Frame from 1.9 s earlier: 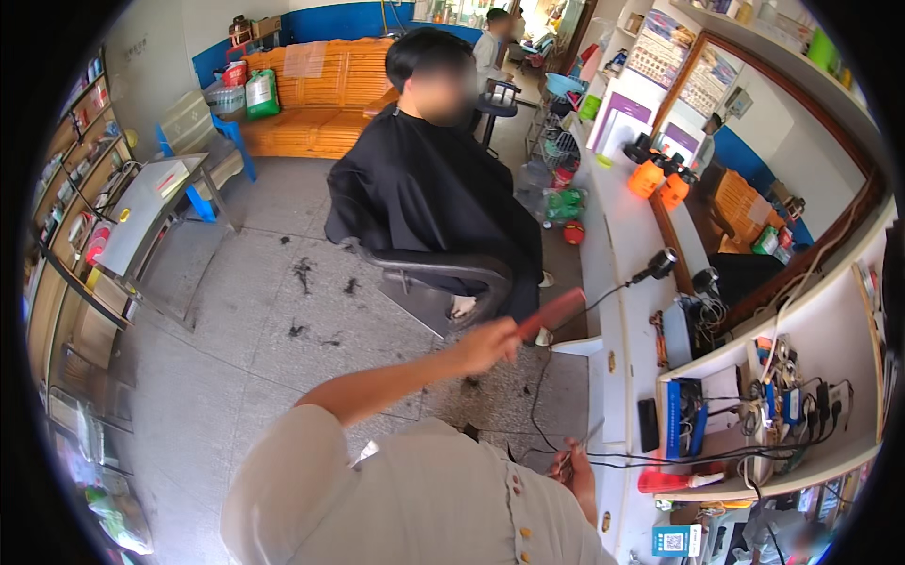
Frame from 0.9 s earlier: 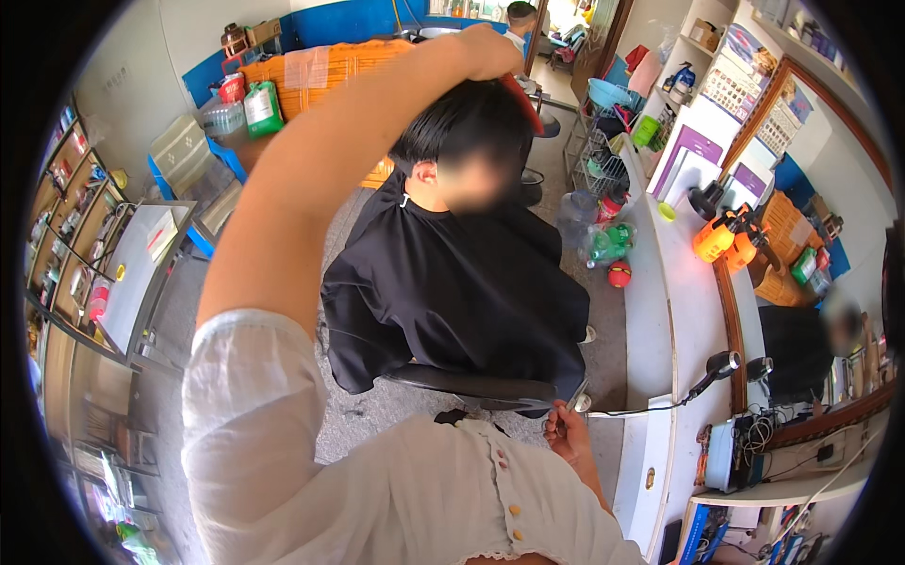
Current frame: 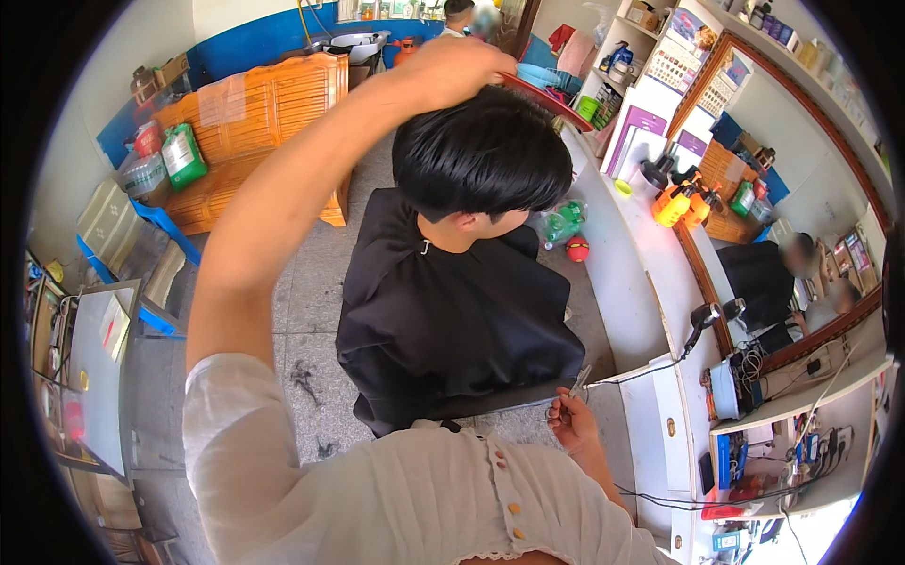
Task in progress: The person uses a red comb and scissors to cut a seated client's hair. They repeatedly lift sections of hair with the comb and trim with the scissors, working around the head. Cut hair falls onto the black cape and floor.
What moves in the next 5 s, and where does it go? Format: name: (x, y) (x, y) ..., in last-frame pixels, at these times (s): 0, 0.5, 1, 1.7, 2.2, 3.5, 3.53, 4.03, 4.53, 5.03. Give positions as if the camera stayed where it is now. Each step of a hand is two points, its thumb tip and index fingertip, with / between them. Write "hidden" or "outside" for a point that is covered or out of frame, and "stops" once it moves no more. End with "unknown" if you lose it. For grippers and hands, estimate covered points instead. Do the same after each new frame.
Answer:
red comb: (543, 100) (379, 191) (551, 159) (421, 111) (417, 122) (404, 121) (404, 121) (401, 119) (416, 116) (388, 122)
metal hair scissors: (577, 388) (567, 396) (558, 354) (496, 185) (446, 228) (463, 200) (456, 207) (422, 245) (483, 219) (429, 225)
left hand: (498, 80)/(501, 72) (338, 170)/(343, 165) (504, 169)/(485, 150) (432, 173)/(429, 184) (422, 182)/(421, 195) (423, 190)/(416, 194) (422, 190)/(415, 195) (428, 156)/(407, 146) (436, 179)/(429, 183) (412, 185)/(407, 190)
right hand: (564, 396)/(561, 391) (552, 408)/(550, 402) (548, 377)/(540, 355) (524, 209)/(475, 211) (444, 274)/(431, 260) (464, 243)/(449, 238) (456, 251)/(443, 246) (430, 291)/(423, 280) (466, 265)/(461, 252) (429, 269)/(423, 257)

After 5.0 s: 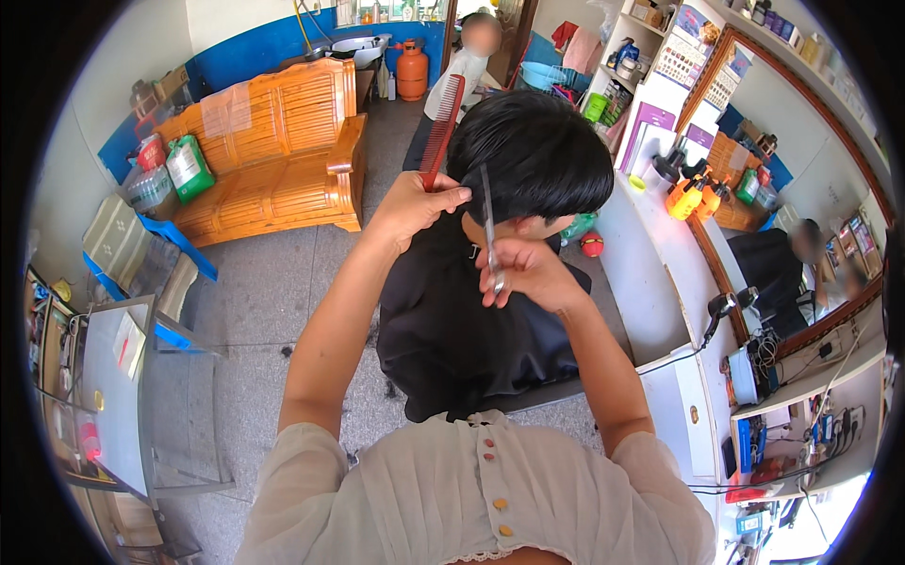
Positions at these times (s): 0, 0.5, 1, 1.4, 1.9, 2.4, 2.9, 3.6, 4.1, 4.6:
red comb: (441, 131) (434, 138) (512, 140) (437, 133) (409, 141) (552, 124) (497, 88) (577, 126) (506, 94) (488, 100)
metal hair scissors: (489, 233) (491, 227) (527, 249) (490, 238) (472, 230) (594, 222) (576, 195) (549, 289) (536, 215) (552, 197)
left hand: (469, 194)/(462, 199) (458, 197)/(451, 199) (500, 190)/(479, 185) (459, 185)/(454, 191) (443, 170)/(439, 167) (531, 145)/(510, 139) (503, 151)/(494, 152) (544, 150)/(522, 140) (511, 167)/(497, 166) (495, 174)/(481, 175)
right hand: (493, 276)/(484, 265) (486, 269)/(478, 257) (515, 295)/(510, 279) (484, 277)/(477, 262) (469, 279)/(468, 267) (601, 258)/(576, 252) (587, 235)/(567, 231) (570, 314)/(555, 307) (556, 259)/(529, 251) (550, 243)/(527, 236)

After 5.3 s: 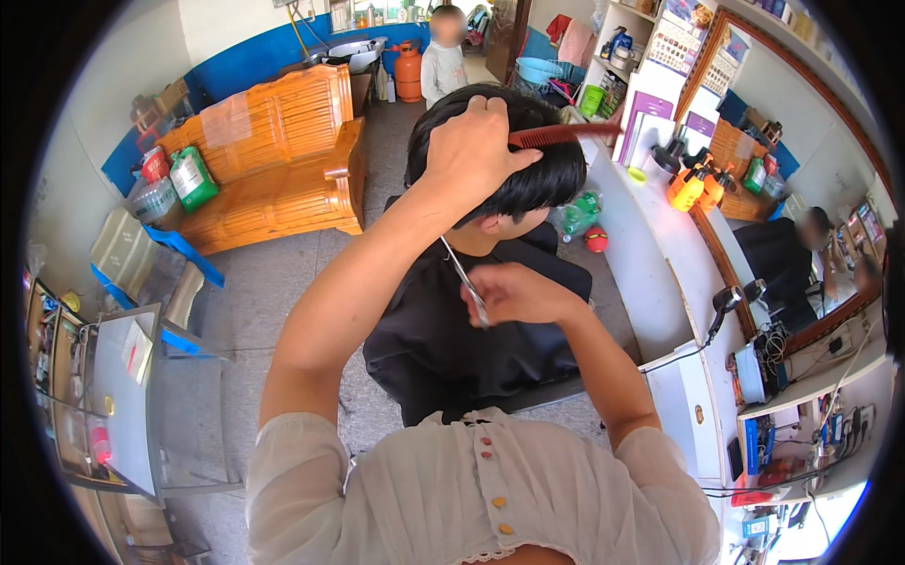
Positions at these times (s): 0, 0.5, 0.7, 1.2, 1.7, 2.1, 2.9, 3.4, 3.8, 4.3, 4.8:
red comb: (557, 136) (474, 73) (474, 75) (465, 69) (490, 117) (477, 95) (477, 104) (475, 103) (495, 133) (487, 113) (480, 112)
metal hair scissors: (465, 278) (514, 220) (528, 207) (465, 256) (514, 224) (502, 221) (432, 247) (458, 226) (474, 272) (503, 235) (458, 271)
left hand: (526, 149)/(491, 122) (464, 136)/(452, 135) (461, 134)/(447, 131) (464, 132)/(474, 129) (456, 148)/(456, 135) (456, 148)/(459, 133) (452, 150)/(461, 134) (454, 152)/(460, 135) (472, 160)/(458, 139) (455, 156)/(457, 140) (454, 156)/(455, 140)
right hand: (481, 316)/(473, 300) (526, 258)/(513, 252) (526, 257)/(513, 247) (488, 304)/(477, 295) (491, 272)/(488, 256) (490, 268)/(484, 255) (410, 294)/(416, 277) (419, 259)/(425, 246) (444, 315)/(451, 294) (497, 286)/(493, 268) (475, 313)/(469, 300)

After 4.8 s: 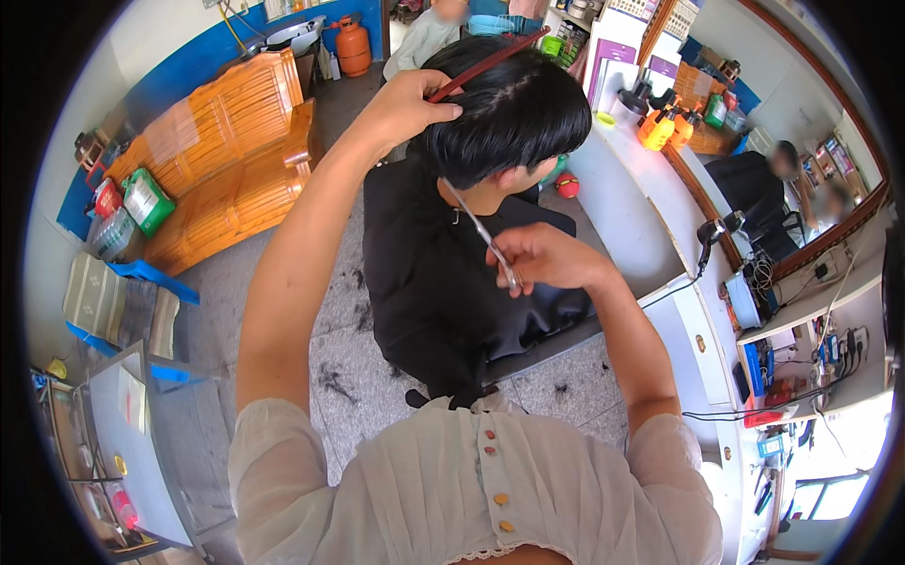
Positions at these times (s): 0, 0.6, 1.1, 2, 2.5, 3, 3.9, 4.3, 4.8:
red comb: (486, 65) (470, 60) (598, 58) (527, 43) (556, 109) (529, 67) (535, 103) (518, 60) (514, 61)
metal hair scissors: (482, 233) (518, 185) (534, 263) (573, 155) (565, 218) (561, 169) (572, 166) (550, 165) (508, 219)
left hand: (463, 112)/(458, 96) (461, 108)/(451, 103) (541, 54)/(556, 62) (476, 76)/(488, 84) (524, 105)/(485, 82) (479, 89)/(487, 79) (480, 103)/(480, 86) (468, 99)/(482, 89) (472, 98)/(484, 89)
right hand: (509, 275)/(498, 262) (528, 241)/(515, 232) (562, 306)/(547, 292) (587, 202)/(565, 194) (586, 260)/(572, 247) (577, 220)/(561, 208) (581, 214)/(570, 204) (567, 215)/(554, 205) (530, 276)/(516, 262)

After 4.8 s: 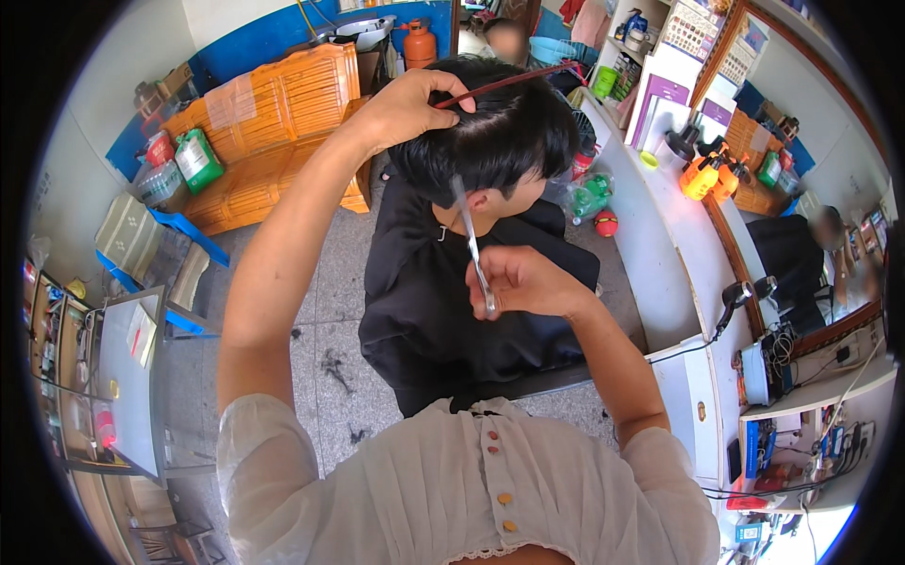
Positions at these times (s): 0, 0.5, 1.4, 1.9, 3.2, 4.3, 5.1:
red comb: (502, 83) (504, 83) (505, 83) hidden (564, 96) (452, 45) (579, 112)
metal hair scissors: (472, 244) (502, 196) (518, 201) (561, 267) (592, 257) (577, 117) (612, 203)
left hand: (456, 120)/(469, 111) (456, 122)/(468, 112) (455, 123)/(467, 113) (483, 37)/(478, 64) (517, 67)/(513, 63) (415, 88)/(398, 88) (537, 107)/(518, 88)
right hand: (484, 306)/(474, 290) (475, 230)/(471, 223) (506, 213)/(498, 207) (566, 280)/(541, 272) (578, 279)/(569, 267) (576, 136)/(553, 111) (588, 253)/(579, 236)

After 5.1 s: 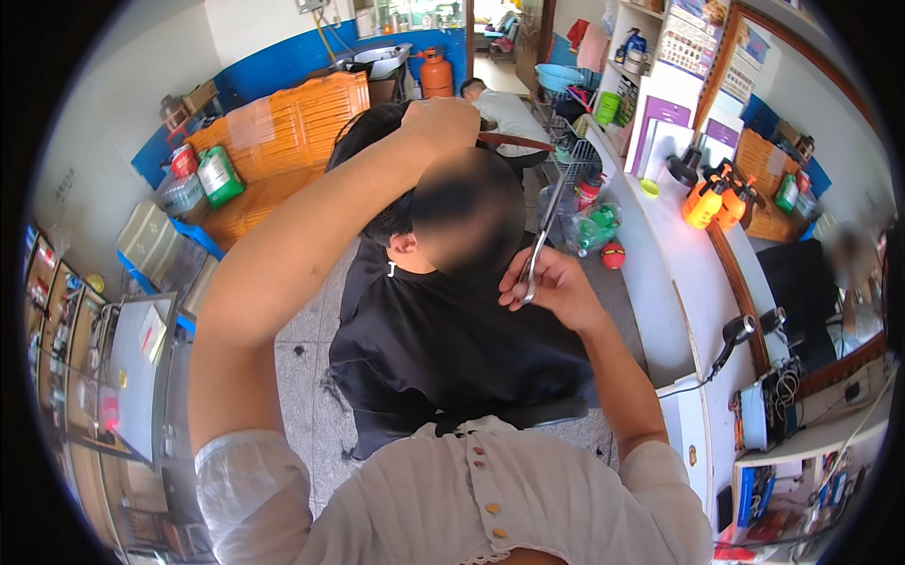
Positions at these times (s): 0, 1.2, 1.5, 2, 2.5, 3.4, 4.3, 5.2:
red comb: (512, 143) (503, 137) (492, 138) (460, 117) (472, 135) (465, 130) (467, 132) (430, 99)
metal hair scissors: (542, 237) (494, 293) (534, 218) (484, 226) (522, 234) (510, 236) (509, 273) (450, 227)
left hand: (464, 142)/(448, 125) (469, 146)/(445, 141) (443, 145)/(429, 132) (418, 155)/(427, 137) (437, 160)/(424, 152) (412, 164)/(426, 153) (417, 165)/(430, 155) (408, 150)/(412, 143)
right hand: (512, 292)/(505, 273) (511, 311)/(495, 303) (550, 259)/(529, 252) (510, 271)/(495, 262) (536, 276)/(522, 269) (521, 287)/(508, 277) (506, 286)/(492, 277) (469, 284)/(457, 275)

